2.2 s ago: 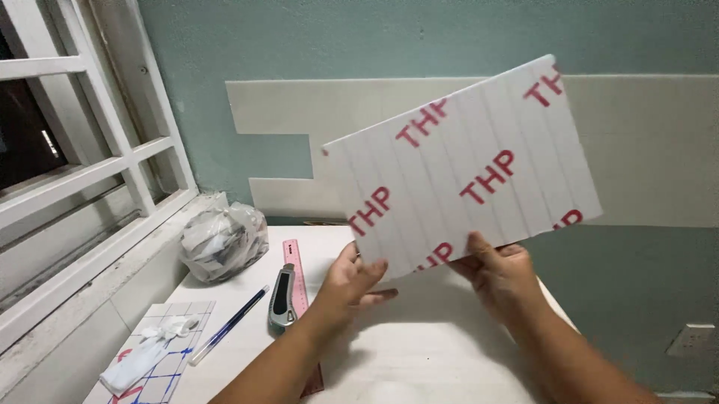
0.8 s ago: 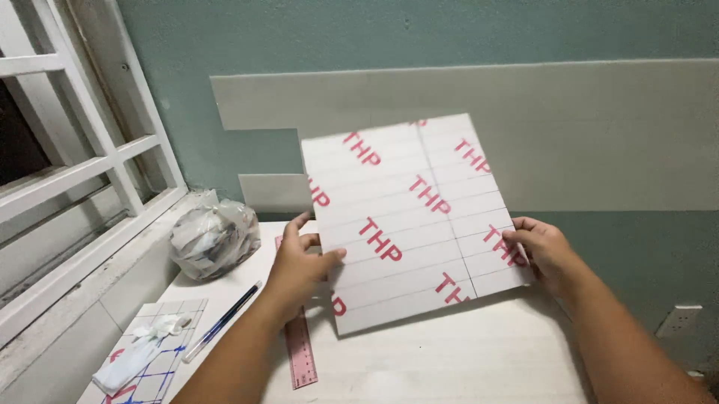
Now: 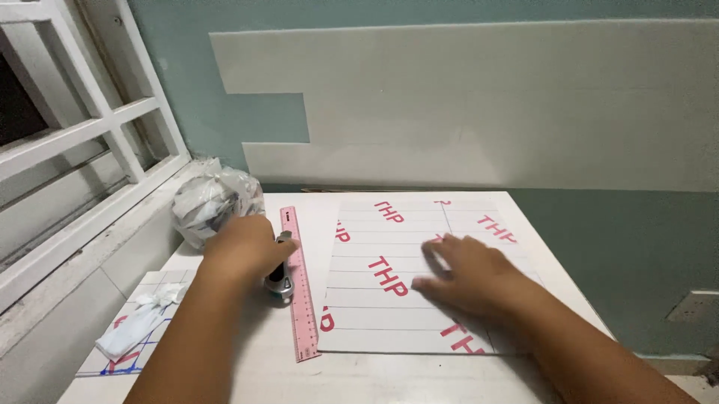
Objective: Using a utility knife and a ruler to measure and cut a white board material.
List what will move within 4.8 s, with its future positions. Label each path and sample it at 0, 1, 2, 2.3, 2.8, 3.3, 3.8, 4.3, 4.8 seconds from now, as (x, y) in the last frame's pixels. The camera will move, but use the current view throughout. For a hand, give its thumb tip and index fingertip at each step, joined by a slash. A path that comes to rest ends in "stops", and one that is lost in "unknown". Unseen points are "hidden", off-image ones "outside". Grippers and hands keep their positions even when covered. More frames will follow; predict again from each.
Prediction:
large white board with red THP lettering: (421, 267) (394, 265) stops
silver utility knife: (280, 267) (378, 225) (448, 212) (439, 218) (426, 224) (425, 223) (426, 222) (492, 207) (454, 215)
pink ruler: (298, 276) (298, 276) (297, 261) (300, 254) (297, 257) (298, 256) (382, 280) (402, 281) (382, 280)
left hand: (291, 245)/(270, 249) (383, 226)/(386, 215) (293, 235)/(286, 235) (300, 207)/(291, 204) (297, 197)/(293, 181) (291, 158)/(292, 146) (365, 208)/(346, 194) (400, 265)/(388, 237) (382, 268)/(364, 236)
right hand: (416, 279)/(426, 248) (389, 262)/(375, 249) (436, 226)/(434, 239) (428, 234)/(426, 248) (421, 240)/(420, 256) (418, 238)/(417, 254) (411, 234)/(413, 248) (465, 216)/(473, 228) (441, 225)/(436, 239)

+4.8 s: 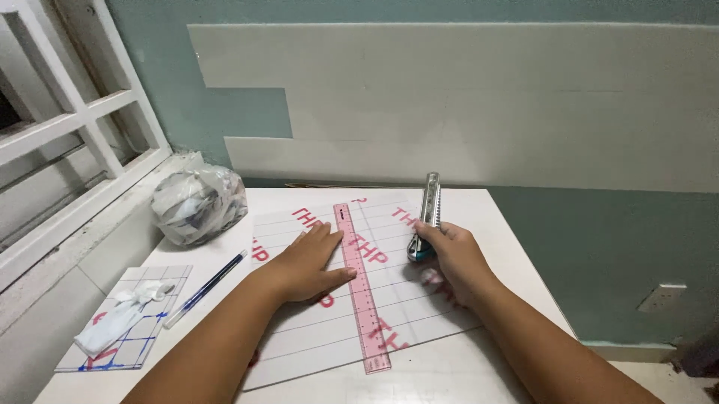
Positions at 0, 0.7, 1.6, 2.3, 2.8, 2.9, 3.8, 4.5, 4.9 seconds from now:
silver utility knife: (427, 218) (385, 235) (373, 244) (371, 247) (370, 254) (373, 257) (360, 247) stops
left hand: (357, 267)/(342, 235) (386, 242)/(403, 229) (386, 242)/(381, 243) (371, 231)/(374, 250) (364, 229)/(382, 249) (368, 229)/(388, 254) (357, 227)/(371, 239) (361, 225)/(358, 250) (361, 227)/(359, 250)
right hand: (416, 227)/(412, 239) (399, 236)/(392, 247) (388, 243)/(393, 290) (387, 256)/(400, 284) (383, 276)/(396, 276) (380, 281)/(395, 278) (378, 270)/(383, 273) (380, 263)/(384, 273) (378, 272)/(380, 276)

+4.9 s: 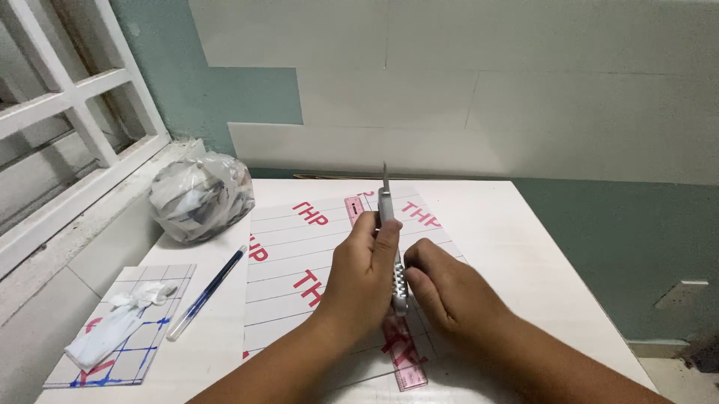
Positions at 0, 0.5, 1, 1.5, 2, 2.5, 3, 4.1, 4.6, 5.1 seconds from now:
silver utility knife: (393, 244) (395, 241) (395, 248) (392, 241) (394, 240) (395, 244) (391, 242) (430, 282) (424, 278) (439, 286)
left hand: (393, 221)/(389, 248) (398, 224)/(394, 245) (392, 217)/(409, 238) (383, 210)/(406, 232) (396, 220)/(392, 249) (386, 211)/(410, 234) (381, 211)/(400, 237) (432, 257)/(425, 287) (425, 257)/(424, 210) (447, 279)/(446, 222)
right hand: (410, 272)/(409, 276) (414, 260)/(417, 275) (414, 280)/(419, 276) (420, 276)/(407, 254) (406, 265)/(417, 291) (419, 281)/(417, 264) (406, 278)/(405, 256) (440, 231)/(444, 216) (442, 238)/(443, 215) (472, 220)/(464, 272)

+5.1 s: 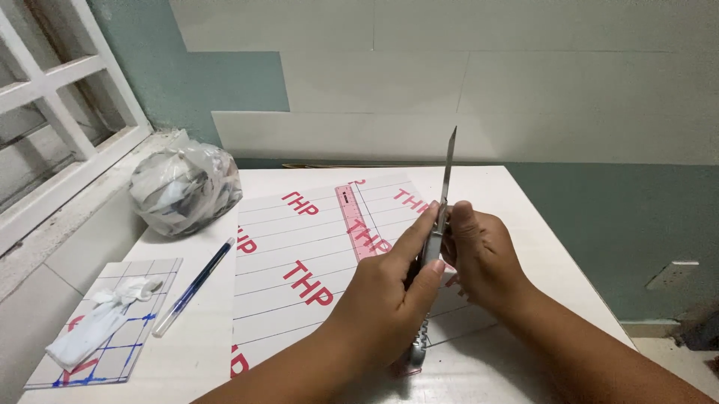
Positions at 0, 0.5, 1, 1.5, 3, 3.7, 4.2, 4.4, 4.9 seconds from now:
silver utility knife: (428, 274) (428, 275) (425, 272) (422, 267) (442, 284) (441, 286) (438, 284) stops
left hand: (435, 266)/(434, 208) (434, 261)/(428, 207) (428, 255)/(423, 208) (428, 251)/(424, 203) (451, 270)/(438, 216) (455, 287)/(437, 217) (453, 289)/(440, 221) (453, 290)/(441, 220) (455, 287)/(437, 207)
right hand: (460, 205)/(454, 258) (448, 205)/(446, 246) (439, 214)/(438, 232) (438, 217)/(434, 221) (459, 203)/(473, 248) (459, 202)/(454, 251) (448, 206)/(453, 246) (447, 208)/(454, 246) (448, 206)/(446, 244)

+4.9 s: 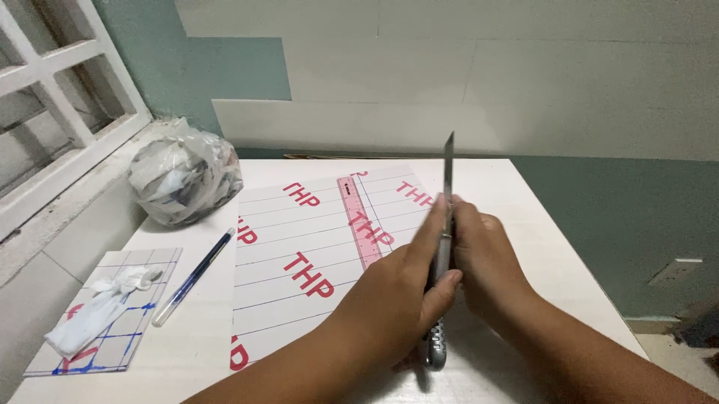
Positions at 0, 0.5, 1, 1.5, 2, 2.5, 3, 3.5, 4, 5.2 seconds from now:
silver utility knife: (440, 273) (407, 224) (435, 242) (436, 250) (432, 243) (409, 223) (448, 194) (433, 213) stops
pink ruler: (372, 258) (372, 258) (372, 258) (372, 258) (372, 258) (372, 258) (372, 258) (392, 251) (401, 246) (401, 249)
left hand: (458, 281)/(441, 199) (405, 221)/(424, 196) (429, 250)/(446, 234) (440, 257)/(448, 247) (435, 253)/(436, 253) (427, 210)/(415, 217) (368, 247)/(358, 198) (383, 292)/(355, 217) (394, 289)/(366, 213) (396, 284)/(367, 213)
right hand: (452, 198)/(449, 236) (419, 221)/(425, 203) (490, 177)/(462, 179) (477, 181)/(472, 206) (468, 176)/(465, 206) (415, 250)/(402, 221) (439, 207)/(434, 200) (432, 221)/(422, 219) (433, 227)/(428, 208) (434, 232)/(430, 202)

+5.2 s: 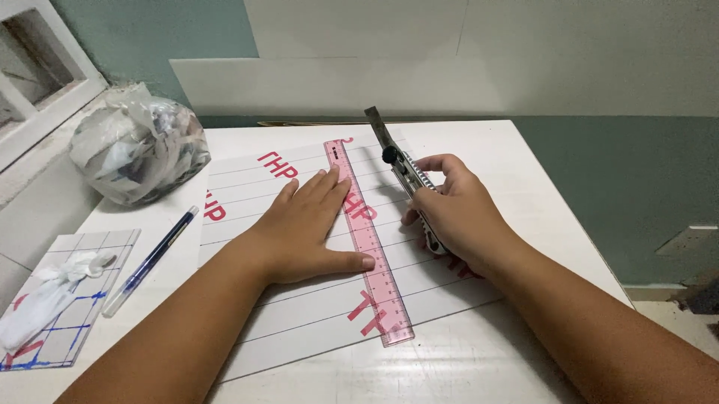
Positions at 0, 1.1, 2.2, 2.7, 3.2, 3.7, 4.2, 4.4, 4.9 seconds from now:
silver utility knife: (412, 186) (413, 186) (411, 187) (402, 177) (380, 177) (372, 158) (372, 157) (378, 167) (398, 204)
pink ruler: (363, 232) (363, 233) (366, 233) (358, 237) (339, 240) (330, 236) (331, 238) (330, 241) (343, 246)
left hand: (376, 265)/(348, 185) (376, 269)/(350, 185) (377, 267)/(349, 186) (381, 258)/(344, 184) (387, 257)/(343, 183) stops
right hand: (417, 207)/(416, 172) (417, 203)/(415, 175) (415, 203)/(412, 174) (411, 195)/(404, 166) (388, 196)/(376, 163) (374, 168)/(367, 148) (373, 159)/(367, 150) (379, 175)/(374, 161) (410, 215)/(399, 189)

